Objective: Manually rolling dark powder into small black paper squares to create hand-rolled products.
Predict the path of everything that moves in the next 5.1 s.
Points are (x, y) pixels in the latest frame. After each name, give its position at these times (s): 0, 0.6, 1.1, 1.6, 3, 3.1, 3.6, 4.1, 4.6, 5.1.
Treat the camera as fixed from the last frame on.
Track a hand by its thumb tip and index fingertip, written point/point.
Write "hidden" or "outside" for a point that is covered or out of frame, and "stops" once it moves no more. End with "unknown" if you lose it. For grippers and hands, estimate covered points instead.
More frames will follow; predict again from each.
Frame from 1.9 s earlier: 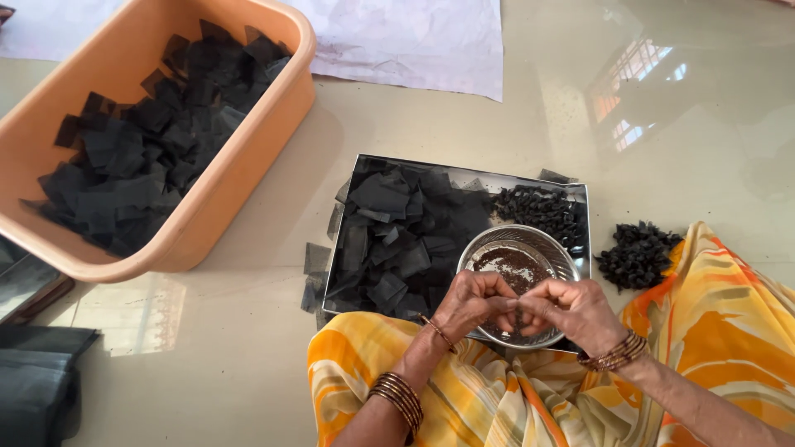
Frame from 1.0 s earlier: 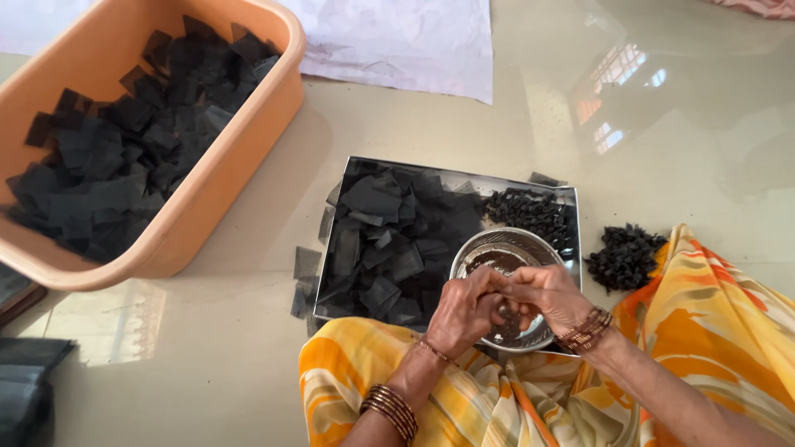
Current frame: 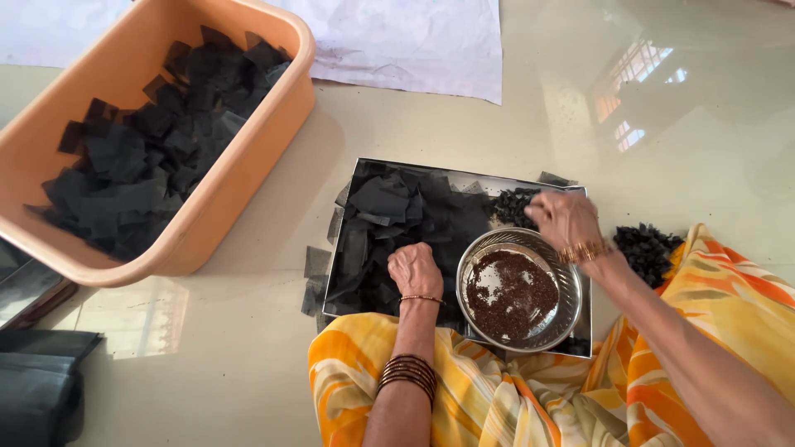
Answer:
black paper square: hidden hidden hidden hidden (439, 254) (437, 252) (427, 249) (417, 247) (409, 244) (449, 247)
left hand: (418, 261)/(418, 257) (417, 256)/(410, 241) (412, 254)/(411, 245) (439, 278)/(455, 296) (427, 257)/(431, 265) (423, 254)/(426, 262) (405, 248)/(392, 246) (415, 255)/(408, 252) (389, 237)/(395, 245) (423, 243)/(430, 250)
right hand: (530, 209)/(538, 215) (516, 315)/(493, 308) (521, 312)/(512, 310) (516, 303)/(537, 300) (511, 299)/(512, 295) (502, 297)/(504, 297) (505, 315)/(527, 309) (510, 312)/(526, 304) (521, 317)/(517, 314) (530, 289)/(543, 293)

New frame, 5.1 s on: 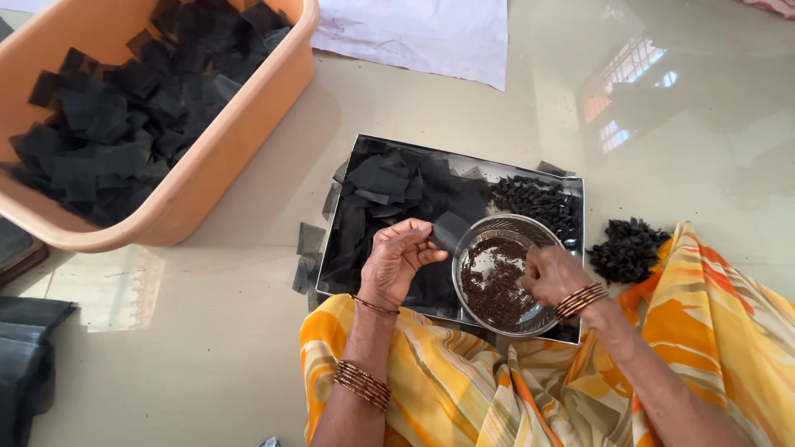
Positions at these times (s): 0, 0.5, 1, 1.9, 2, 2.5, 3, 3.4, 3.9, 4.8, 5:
black paper square: (448, 231) (478, 246) (485, 250) (488, 258) (495, 254) (489, 254) (493, 263) (492, 265) (489, 248) stops
left hand: (422, 225)/(429, 233) (450, 232)/(452, 242) (467, 246)/(466, 253) (474, 259)/(469, 251) (470, 256)/(467, 248) (471, 256)/(467, 250) (472, 261)/(473, 253) (472, 261)/(469, 253) (478, 250)/(482, 249) (474, 249)/(479, 256) (466, 242)/(469, 252)
right hand: (520, 278)/(533, 283) (507, 244)/(490, 252) (496, 242)/(498, 239) (497, 255)/(492, 255) (513, 248)/(508, 249) (512, 245)/(505, 252) (525, 240)/(511, 257) (520, 256)/(513, 258) (491, 254)/(497, 249) (480, 264)/(492, 249) (512, 244)/(510, 243)

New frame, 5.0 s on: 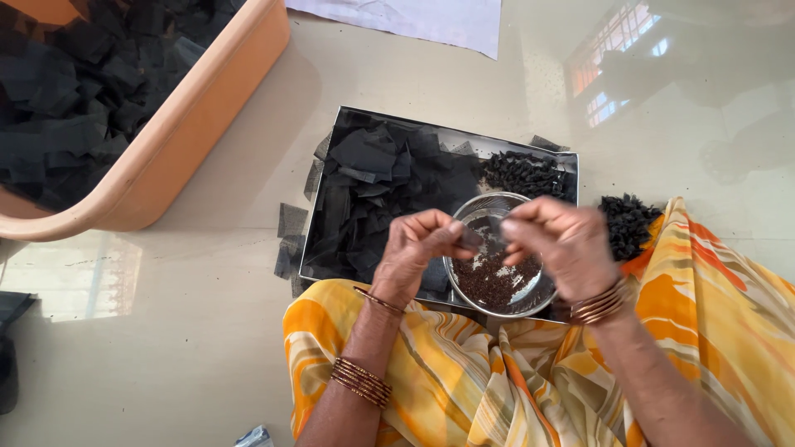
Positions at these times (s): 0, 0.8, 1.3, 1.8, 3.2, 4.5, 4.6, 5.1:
black paper square: (482, 236) (475, 235) (480, 239) hidden hidden (423, 230) (428, 230) (427, 241)
black paper square: hidden hidden (512, 230) (595, 185) (570, 189) hidden hidden hidden
left hand: (459, 224)/(461, 235) (460, 223)/(454, 236) (470, 227)/(461, 240) (584, 296)/(555, 296) (585, 265)/(581, 264) (401, 208)/(418, 219) (418, 234)/(423, 227) (420, 223)/(416, 227)
right hand: (507, 227)/(505, 225) (507, 225)/(500, 224) (540, 211)/(514, 223) (601, 193)/(601, 191) (567, 191)/(566, 182) (435, 228)/(433, 231) (439, 230)/(439, 234) (476, 267)/(474, 247)

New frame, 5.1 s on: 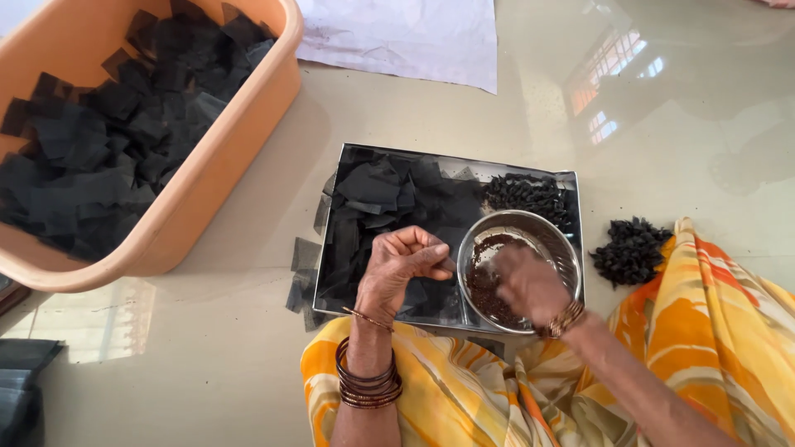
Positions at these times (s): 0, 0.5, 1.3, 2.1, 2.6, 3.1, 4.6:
black paper square: (450, 261) (458, 251) (483, 258) (479, 265) (465, 263) (470, 268) (483, 270)
rectangular metal tray: (451, 238) (451, 238) (451, 238) (451, 238) (443, 232) (432, 231) (432, 231)
left hand: (442, 243)/(437, 247) (450, 261)/(455, 243) (470, 254)/(472, 248) (466, 261)/(472, 263) (450, 263)/(457, 257) (457, 267)/(465, 262) (472, 265)/(468, 264)
right hand: (497, 283)/(493, 263) (508, 309)/(495, 290) (514, 253)/(510, 250) (562, 229)/(583, 243) (572, 253)/(575, 254) (515, 238)/(503, 242) (496, 262)/(494, 260)

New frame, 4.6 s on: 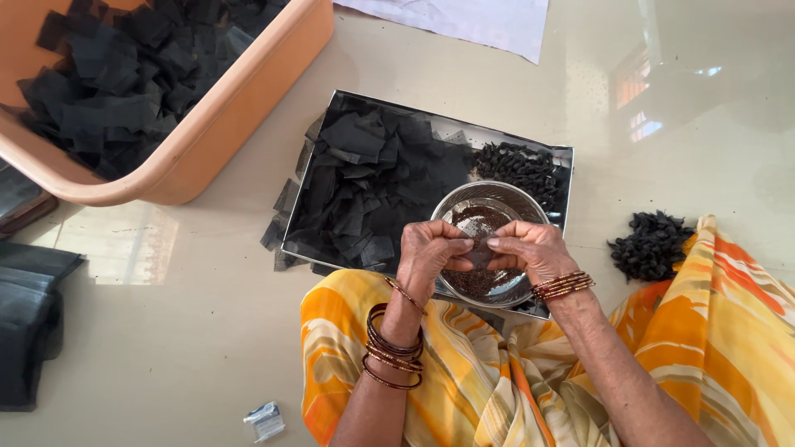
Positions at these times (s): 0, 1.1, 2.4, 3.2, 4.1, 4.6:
left hand: (469, 239)/(466, 238) (471, 247)/(477, 229) (475, 235)/(475, 229) (488, 244)/(484, 231) (476, 251)/(483, 246) (476, 257)/(478, 256)
right hand: (493, 241)/(492, 239) (505, 251)/(494, 235) (489, 237)/(483, 231) (493, 235)/(488, 235) (500, 265)/(491, 251) (493, 284)/(488, 245)

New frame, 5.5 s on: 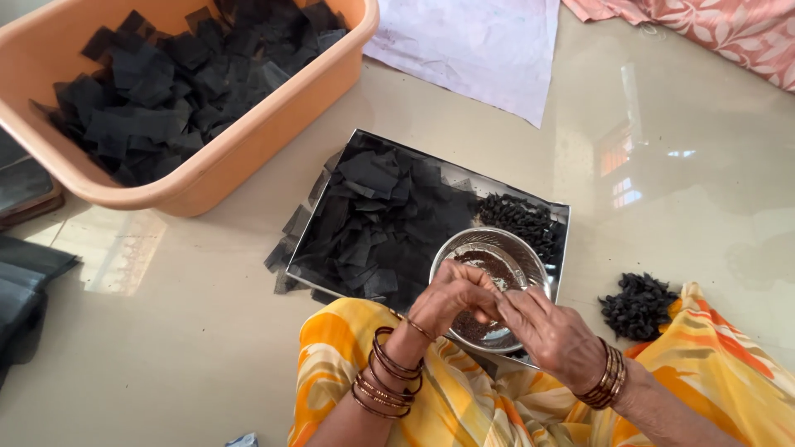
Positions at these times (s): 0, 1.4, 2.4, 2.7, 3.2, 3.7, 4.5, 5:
black paper square: (501, 299) (514, 308) (501, 304) (505, 319) (505, 309) (504, 320) stops
left hand: (496, 300)/(496, 301) (509, 312)/(512, 315) (502, 324)/(508, 329) (508, 326)/(510, 326) (497, 310)/(503, 318) (505, 328)/(505, 330) (503, 336)/(505, 333) (492, 326)/(494, 327)
right hand: (523, 313)/(504, 288) (536, 333)/(519, 304) (515, 332)/(505, 295) (519, 351)/(513, 324) (509, 317)/(510, 317) (505, 326)/(505, 333) (509, 345)/(504, 328) (495, 328)/(497, 344)

